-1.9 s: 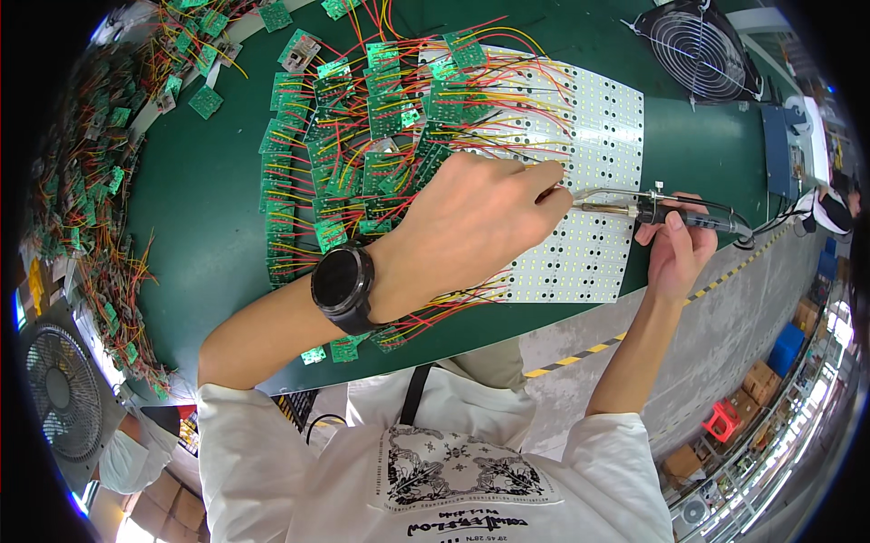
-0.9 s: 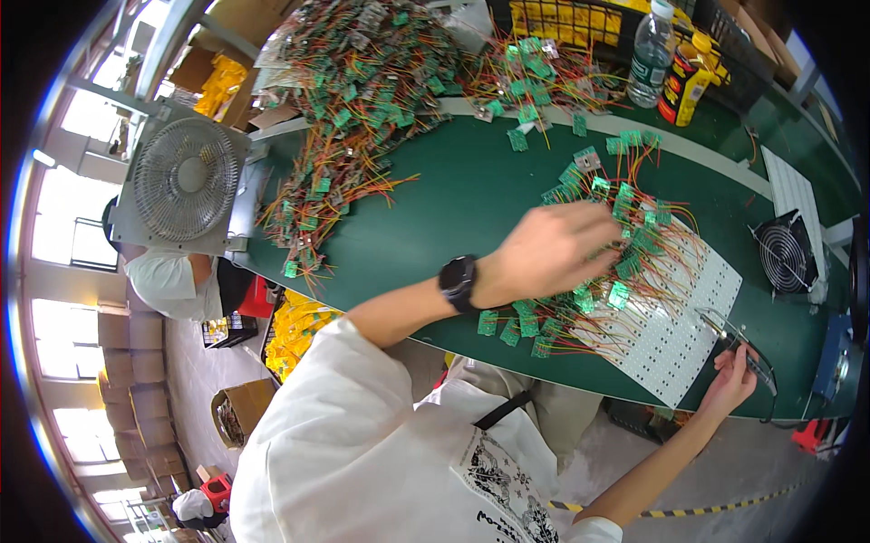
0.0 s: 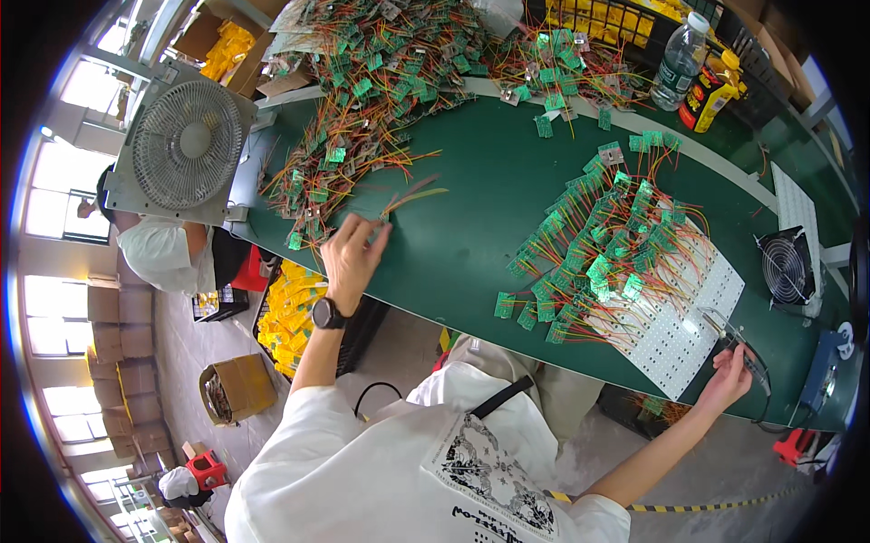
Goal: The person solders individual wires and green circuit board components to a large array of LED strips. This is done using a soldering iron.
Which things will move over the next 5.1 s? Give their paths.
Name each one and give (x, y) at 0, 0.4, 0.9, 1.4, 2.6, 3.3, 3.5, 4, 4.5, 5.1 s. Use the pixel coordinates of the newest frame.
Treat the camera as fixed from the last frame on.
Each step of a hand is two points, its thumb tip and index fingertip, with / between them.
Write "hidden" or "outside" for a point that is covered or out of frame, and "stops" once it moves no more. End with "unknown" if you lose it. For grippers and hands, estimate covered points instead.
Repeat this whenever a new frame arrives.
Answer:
soldering iron with solder feed tube: (733, 341) (732, 341) (731, 340) (733, 350) (719, 360) (716, 363) (716, 362) (720, 361) stops
green circuit board with wires: (379, 221) (385, 229) (529, 252) hidden hidden hidden hidden hidden hidden hidden
left hand: (383, 228)/(377, 225) (394, 226)/(397, 213) (530, 239)/(532, 234) (691, 316)/(695, 311) (662, 308)/(663, 302) (661, 308)/(663, 304) (661, 308)/(663, 303) (660, 308)/(662, 302) (660, 334)/(664, 325) (665, 325)/(669, 322)
right hand: (741, 348)/(741, 339) (741, 347)/(741, 338) (739, 346)/(739, 340) (736, 347)/(738, 340) (728, 364)/(733, 351) (724, 366)/(729, 354) (725, 365)/(730, 354) (730, 365)/(734, 354) stops

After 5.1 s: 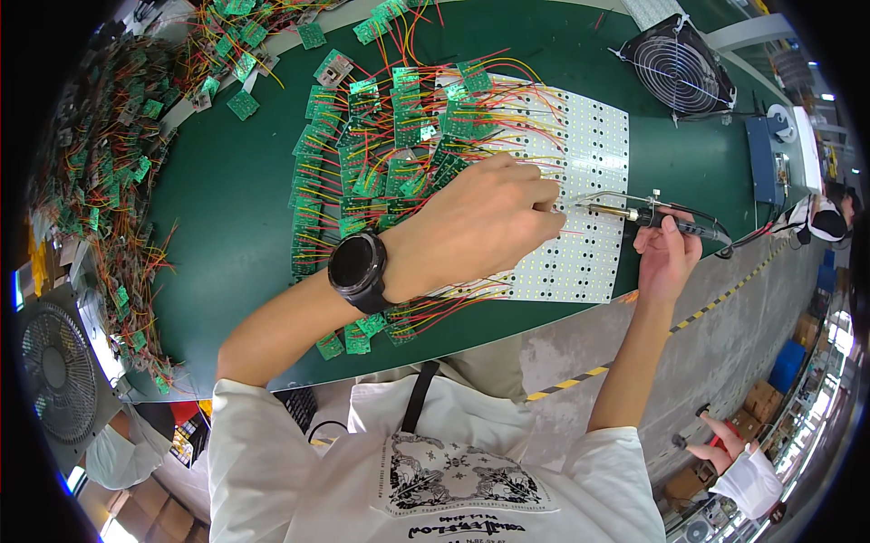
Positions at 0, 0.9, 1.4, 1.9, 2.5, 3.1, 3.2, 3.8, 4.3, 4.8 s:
soldering iron with solder feed tube: (652, 219) (644, 233) (639, 235) (639, 234) (653, 224) (656, 201) (656, 199) (653, 198) stops
green circuit board with wires: hidden hidden hidden hidden hidden hidden hidden (171, 372) (207, 349) (213, 348)
left hand: (540, 233)/(544, 225) (534, 224)/(526, 217) (532, 223)/(524, 216) (535, 223)/(528, 216) (537, 219)/(530, 213) (292, 256)/(284, 237) (247, 290)/(235, 276) (172, 362)/(172, 370) (207, 357)/(196, 351) (205, 350)/(170, 340)
right hand: (668, 219)/(662, 204) (659, 234)/(658, 216) (653, 237)/(653, 217) (651, 237)/(652, 218) (667, 225)/(663, 209) (673, 207)/(667, 196) stops

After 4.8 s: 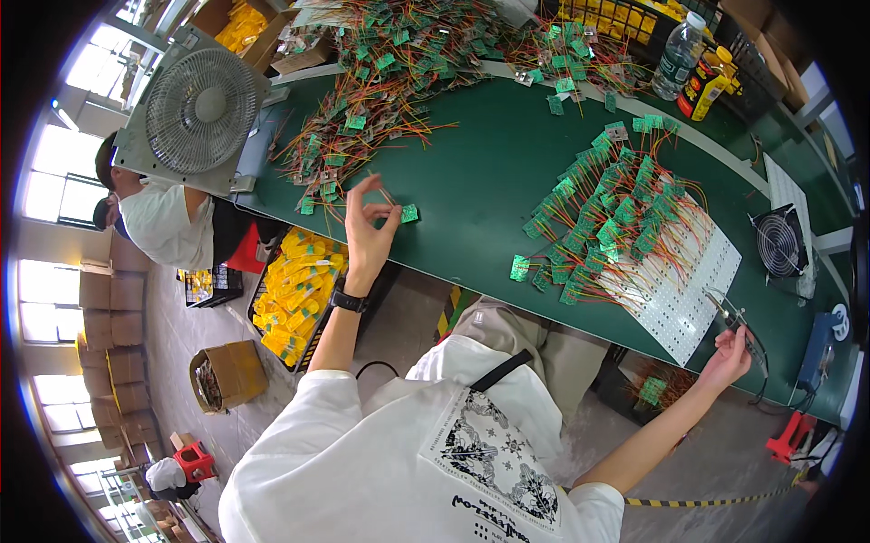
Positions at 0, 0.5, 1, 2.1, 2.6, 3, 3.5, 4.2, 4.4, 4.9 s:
soldering iron with solder feed tube: (733, 319) (734, 323) (733, 328) (723, 338) (715, 341) stops
green circuit board with wires: (408, 213) (423, 207) (540, 232) hidden hidden hidden hidden hidden hidden hidden
left hand: (400, 209)/(381, 179) (409, 196)/(391, 176) (546, 200)/(553, 197) (654, 283)/(663, 279) (653, 285)/(664, 279) (652, 286)/(665, 281) (652, 286)/(662, 281) (652, 292)/(657, 289) (652, 292)/(656, 288) (653, 287)/(659, 282)
right hand: (743, 330)/(742, 321) (742, 330)/(742, 321) (742, 331)/(740, 324) (732, 342)/(736, 334) (723, 345)/(728, 336) (723, 345)/(728, 335) (722, 344)/(727, 335) (729, 343)/(733, 334) (729, 344)/(732, 335) (722, 346)/(727, 337)

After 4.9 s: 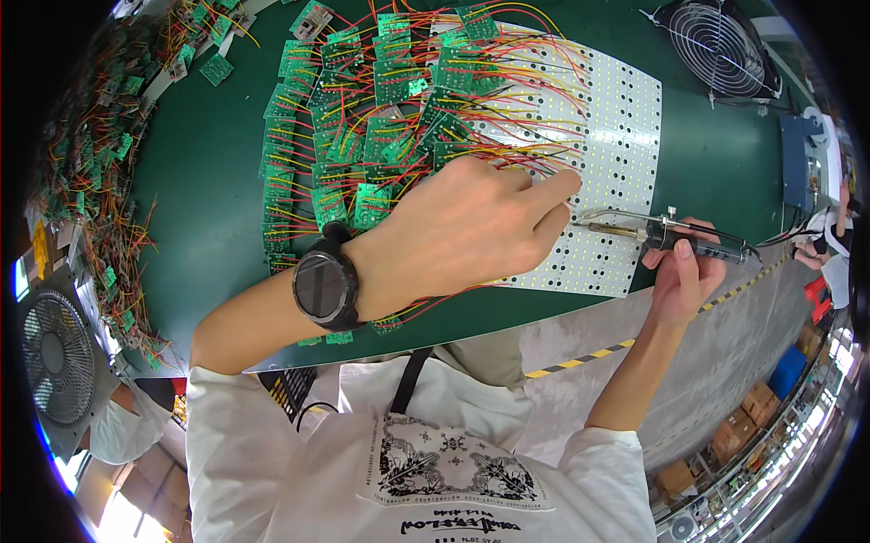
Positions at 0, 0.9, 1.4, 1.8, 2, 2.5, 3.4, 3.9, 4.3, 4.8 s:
soldering iron with solder feed tube: (665, 236) (667, 237) (680, 220) (682, 203) (677, 201) (673, 194) (677, 196) (678, 202) (679, 210) (676, 218)
green circuit board with wires: hidden hidden hidden hidden hidden hidden (169, 305) (239, 311) hidden hidden
left hand: (519, 220)/(526, 206) (518, 227)/(527, 209) (538, 223)/(538, 209) (418, 223)/(415, 196) (205, 269)/(192, 255) (144, 259)/(129, 247) (158, 288)/(158, 274) (214, 300)/(228, 287) (432, 262)/(441, 241) (536, 245)/(531, 236)
right hand: (681, 243)/(684, 221) (681, 244)/(683, 220) (696, 228)/(693, 207) (698, 209)/(691, 193) (694, 207)/(689, 190) (695, 202)/(687, 182) (696, 204)/(687, 188) (700, 209)/(692, 190) (698, 215)/(691, 199) (695, 224)/(692, 207)

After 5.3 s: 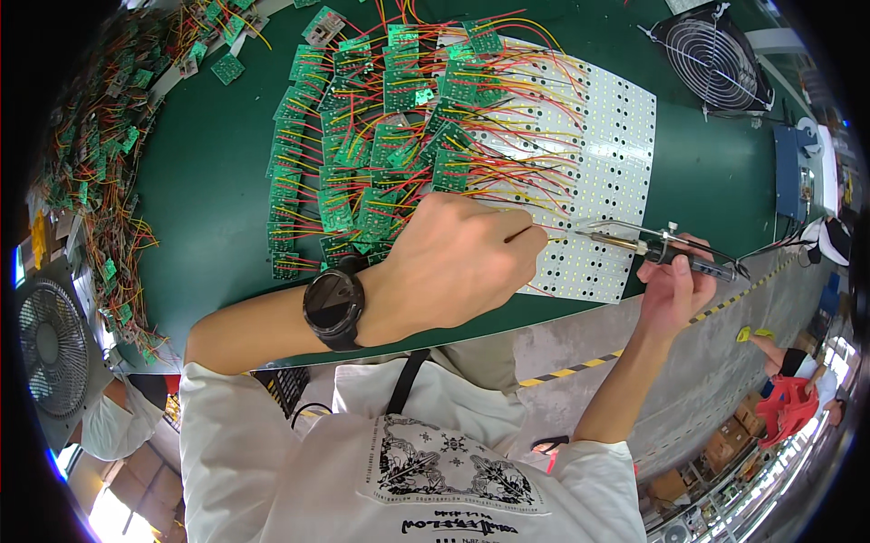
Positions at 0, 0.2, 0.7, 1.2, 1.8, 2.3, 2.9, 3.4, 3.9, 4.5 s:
soldering iron with solder feed tube: (665, 252) (656, 253) (654, 250) (654, 249) (668, 244) (662, 254) (655, 255) (653, 254) (660, 252) (671, 223)
left hand: (515, 253)/(514, 248) (515, 251)/(516, 248) (512, 247)/(517, 245) (512, 249)/(515, 242) (521, 274)/(525, 258) (513, 254)/(510, 250) (510, 255)/(505, 249) (509, 255)/(504, 249) (509, 255)/(506, 246) (520, 258)/(529, 244)
right hand: (685, 259)/(685, 240) (674, 258)/(677, 237) (669, 259)/(673, 236) (669, 259)/(673, 236) (687, 251)/(685, 229) (680, 258)/(678, 236) (669, 259)/(672, 239) (668, 259)/(670, 240) (677, 256)/(676, 236) (687, 230)/(681, 213)

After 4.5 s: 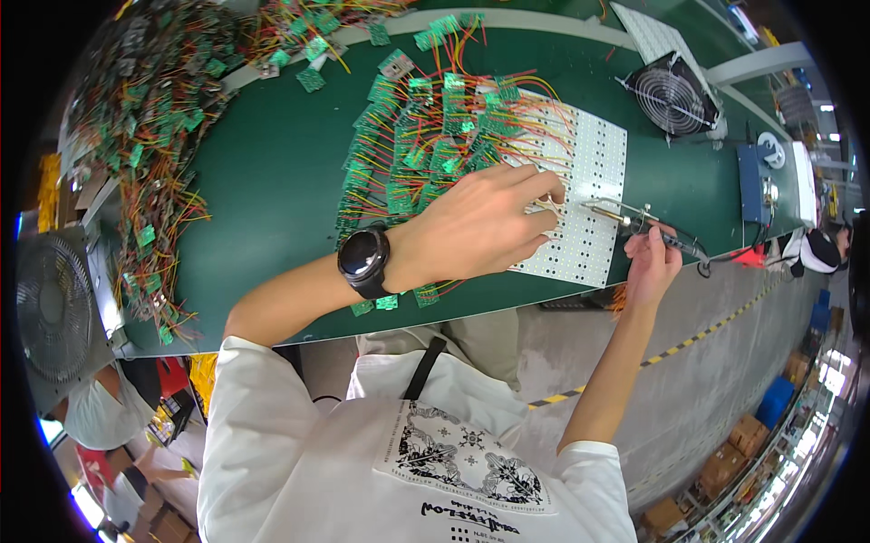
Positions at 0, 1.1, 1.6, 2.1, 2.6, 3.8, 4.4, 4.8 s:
soldering iron with solder feed tube: (643, 227) (650, 217) (651, 217) (651, 215) (653, 220) (645, 235) (632, 253) (627, 254)
green circuit board with wires: hidden (158, 303) (166, 304) (202, 263) (257, 234) hidden hidden hidden
left hand: (533, 236)/(539, 224) (169, 313)/(155, 313) (170, 299)/(156, 300) (211, 268)/(194, 266) (240, 234)/(237, 245) (530, 257)/(545, 244) (524, 257)/(537, 243) (525, 254)/(537, 242)
right hand: (656, 230)/(650, 219) (669, 224)/(662, 213) (667, 225)/(662, 217) (667, 224)/(662, 216) (668, 229)/(662, 219) (658, 238)/(654, 227) (644, 252)/(646, 238) (638, 256)/(641, 240)

